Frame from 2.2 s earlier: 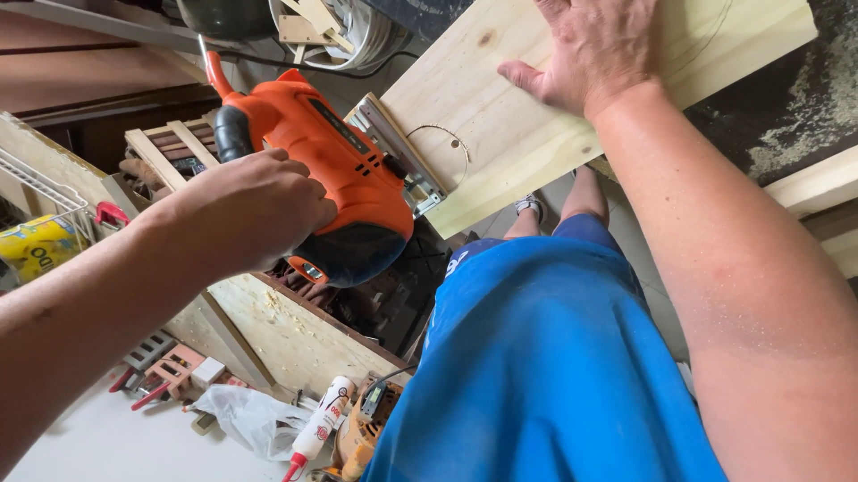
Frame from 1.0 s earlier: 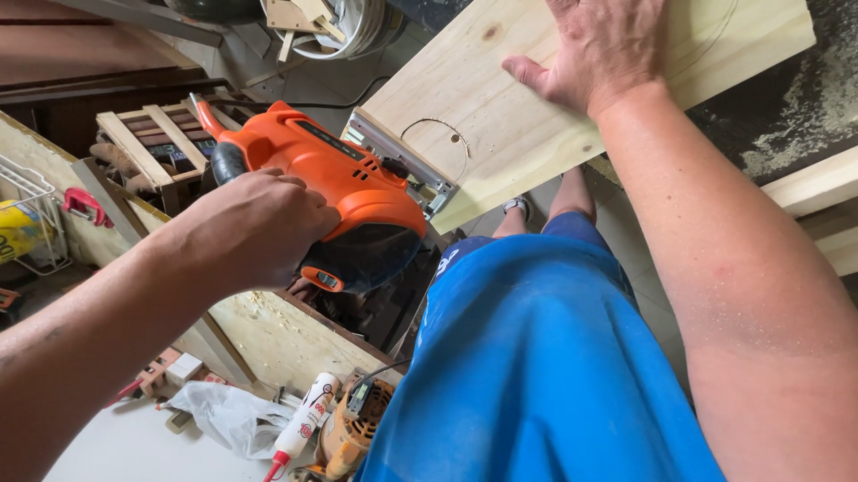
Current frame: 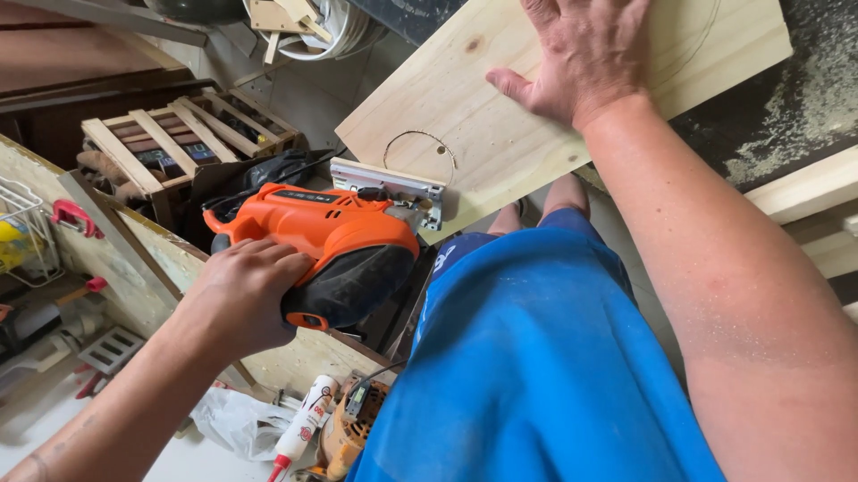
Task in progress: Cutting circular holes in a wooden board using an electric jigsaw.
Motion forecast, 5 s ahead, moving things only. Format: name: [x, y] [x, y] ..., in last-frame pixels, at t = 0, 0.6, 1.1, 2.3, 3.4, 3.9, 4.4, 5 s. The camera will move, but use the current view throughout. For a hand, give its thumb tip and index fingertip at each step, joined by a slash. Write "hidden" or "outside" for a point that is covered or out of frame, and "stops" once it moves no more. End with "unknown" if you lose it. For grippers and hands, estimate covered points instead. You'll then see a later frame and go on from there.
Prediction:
orange and black jigsaw: [330, 245] [342, 253] [339, 246] [311, 270] [334, 248] [330, 245] [312, 234] [121, 306]
wooden board with drawn circles: hidden [545, 83] [551, 83] [529, 67] [543, 67] [548, 71] [547, 64] [540, 62]
left hand: [290, 297]/[312, 280] [309, 300]/[323, 289] [302, 299]/[326, 282] [289, 339]/[301, 328] [322, 309]/[343, 288] [315, 298]/[325, 281] [309, 297]/[310, 275] [74, 431]/[79, 394]

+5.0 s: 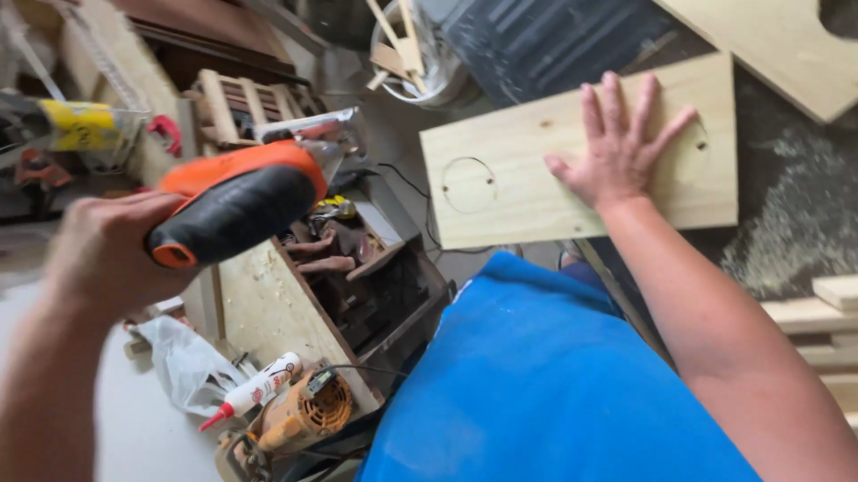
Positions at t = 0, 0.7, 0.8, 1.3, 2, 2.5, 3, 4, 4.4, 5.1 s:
orange and black jigsaw: [255, 187] [293, 286] [298, 294] [304, 322] [301, 318] [297, 315] [301, 314] [303, 344] [300, 334] [321, 310]
wooden board with drawn circles: [583, 158] [603, 182] [603, 182] [603, 182] [603, 182] [597, 185] [593, 185] [629, 81] [625, 175] [627, 180]
left hand: [183, 252]/[201, 230] [286, 356]/[281, 321] [291, 364]/[287, 327] [298, 379]/[295, 338] [295, 383]/[291, 343] [303, 380]/[290, 343] [313, 379]/[282, 340] [305, 388]/[294, 357] [304, 379]/[291, 352] [320, 361]/[316, 342]
right hand: [546, 153]/[590, 78] [566, 151]/[585, 118] [517, 169]/[521, 146] [332, 225]/[330, 212] [491, 181]/[518, 153] [483, 201]/[490, 150] [500, 242]/[485, 190] outside [782, 46]/[786, 97] [790, 111]/[816, 134]

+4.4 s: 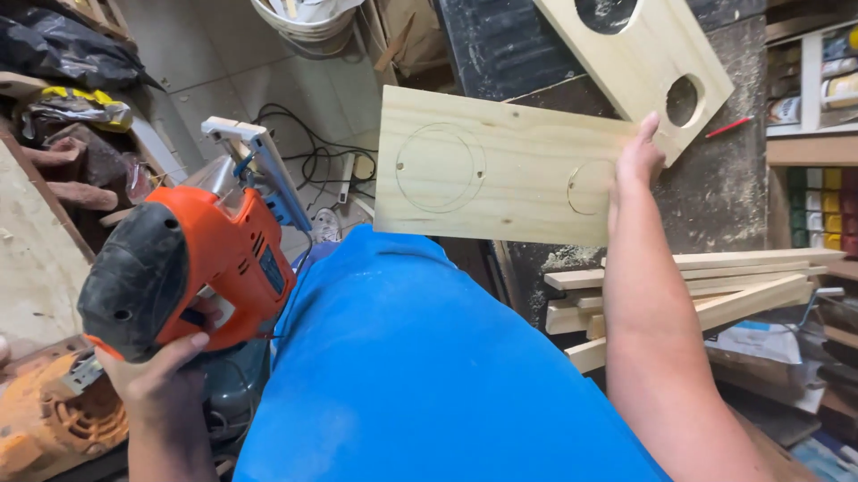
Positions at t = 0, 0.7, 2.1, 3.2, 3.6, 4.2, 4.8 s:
orange and black jigsaw: [198, 261] [254, 228] [417, 156] [400, 172] [404, 166] [410, 156] [412, 151]
wooden board with drawn circles: [507, 171] [497, 177] [525, 164] [536, 156] stops
left hand: [205, 331]/[171, 290] [249, 300]/[239, 273] [421, 201]/[414, 208] [405, 216]/[400, 212] [409, 209]/[409, 208] [416, 198]/[411, 197] [421, 192]/[413, 189]
right hand: [658, 112]/[630, 145] [620, 156]/[627, 174] [450, 116]/[461, 90] [464, 100]/[461, 91] [466, 97]/[462, 90] [463, 103]/[462, 86] [461, 107]/[463, 84]

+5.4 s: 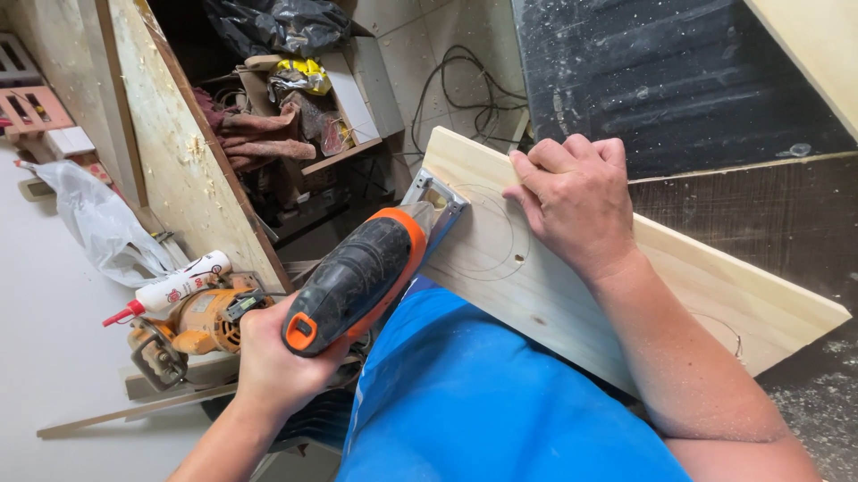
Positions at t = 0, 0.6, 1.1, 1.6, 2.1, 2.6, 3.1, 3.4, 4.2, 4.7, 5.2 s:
orange and black jigsaw: [367, 272] [367, 267] [365, 264] [364, 259] [356, 257] [359, 253] [356, 248] [357, 247] [360, 252] [358, 254] [359, 262]
left hand: [346, 332]/[337, 320] [327, 332]/[314, 334] [317, 327]/[305, 328] [314, 316]/[297, 318] [309, 308]/[292, 309] [304, 303]/[296, 301] [296, 295]/[286, 291] [291, 289]/[296, 284] [303, 312]/[304, 307] [325, 312]/[315, 301] [326, 341]/[321, 301]
right hand: [505, 190]/[512, 157] [504, 191]/[515, 161] [503, 190]/[516, 160] [503, 187]/[518, 158] [506, 181]/[526, 172] [511, 176]/[526, 172] [514, 172]/[527, 174] [525, 163]/[533, 177] [531, 160]/[535, 179] [526, 162]/[531, 181] [534, 161]/[533, 180]

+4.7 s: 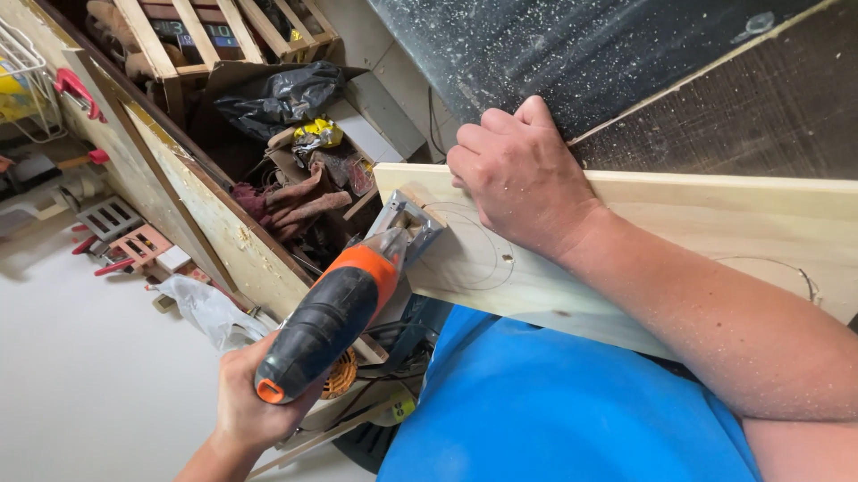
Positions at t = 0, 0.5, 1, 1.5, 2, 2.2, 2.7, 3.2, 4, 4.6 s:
left hand: [322, 369]/[311, 360] [325, 397]/[316, 359] [309, 375]/[312, 354] [301, 376]/[306, 360] [298, 367]/[294, 363] [301, 363]/[299, 357] [300, 359]/[298, 349] [278, 354]/[271, 351] [277, 349]/[272, 347] [294, 358]/[291, 353]
right hand: [462, 161]/[474, 178] [470, 156]/[477, 176] [464, 161]/[476, 181] [464, 162]/[477, 181] [473, 158]/[477, 181] [473, 157]/[478, 181] [491, 162]/[482, 181] [498, 169]/[477, 172] [504, 165]/[479, 168] [505, 162]/[481, 170]

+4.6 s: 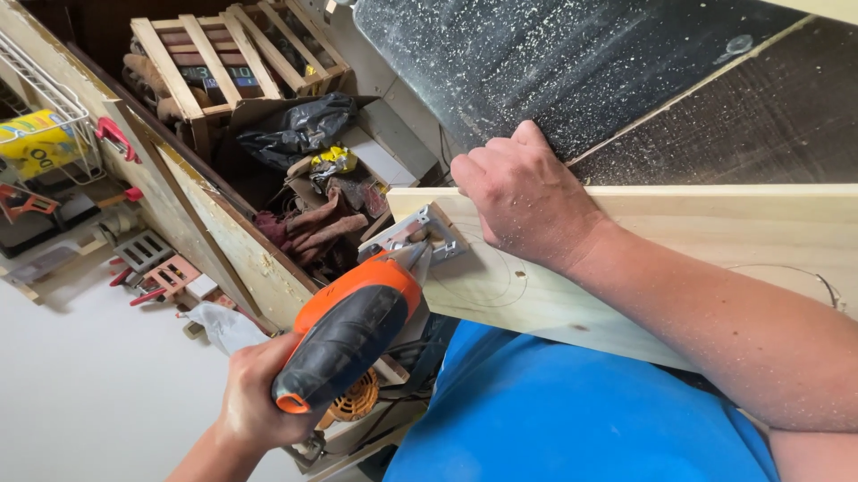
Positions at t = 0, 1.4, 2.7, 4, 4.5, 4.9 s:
orange and black jigsaw: [357, 319] [358, 320] [361, 335] [359, 330] stops
wooden board with drawn circles: [621, 270] [623, 270] [602, 276] stops
left hand: [316, 382]/[313, 377] [321, 374]/[308, 379] [331, 395]/[314, 395] [308, 390]/[321, 373] stops
right hand: [509, 187]/[486, 197] [508, 183]/[483, 198] [482, 205]/[464, 213] [466, 190]/[455, 195] [453, 187]/[454, 193] [450, 184]/[451, 194]

